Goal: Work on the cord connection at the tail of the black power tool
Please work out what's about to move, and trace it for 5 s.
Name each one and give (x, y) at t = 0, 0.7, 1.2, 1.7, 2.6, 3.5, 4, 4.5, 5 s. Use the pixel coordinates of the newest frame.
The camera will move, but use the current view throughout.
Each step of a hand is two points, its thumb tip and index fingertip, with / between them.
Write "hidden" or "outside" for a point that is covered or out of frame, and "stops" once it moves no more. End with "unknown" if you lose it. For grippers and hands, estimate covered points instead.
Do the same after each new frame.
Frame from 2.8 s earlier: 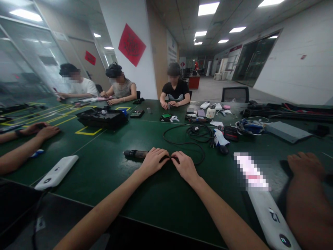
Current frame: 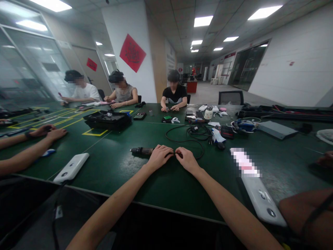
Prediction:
black corded power tool: (150, 152) (150, 152) (150, 152) (150, 152) (132, 145) (123, 146) (134, 150) (134, 149) (148, 150)
left hand: (173, 154)/(174, 152) (172, 154)/(173, 153) (173, 154)/(173, 153) (174, 155)/(173, 152) (149, 141)/(153, 139) (155, 148)/(155, 149) (164, 153)/(166, 153) (152, 146)/(153, 145) (163, 156)/(165, 151)
right hand: (177, 154)/(175, 153) (177, 154)/(175, 153) (177, 154)/(175, 153) (177, 154)/(174, 154) (173, 154)/(169, 148) (174, 156)/(169, 151) (171, 161)/(168, 155) (170, 162)/(172, 160) (185, 153)/(186, 154)

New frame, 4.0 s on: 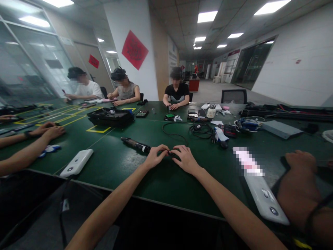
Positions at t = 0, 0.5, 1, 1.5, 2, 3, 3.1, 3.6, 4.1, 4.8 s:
black corded power tool: (138, 147) (138, 146) (151, 148) (153, 147) (151, 151) stops
left hand: (167, 151)/(169, 150) (155, 144)/(157, 143) (166, 153)/(169, 149) (170, 150)/(173, 146) (172, 148)/(171, 150) (174, 155)/(178, 152) (174, 155)/(178, 151) (174, 155)/(180, 148) stops
right hand: (174, 159)/(171, 153) (173, 159)/(175, 158) (188, 151)/(189, 152) (175, 157)/(174, 156) (179, 153)/(177, 152) stops

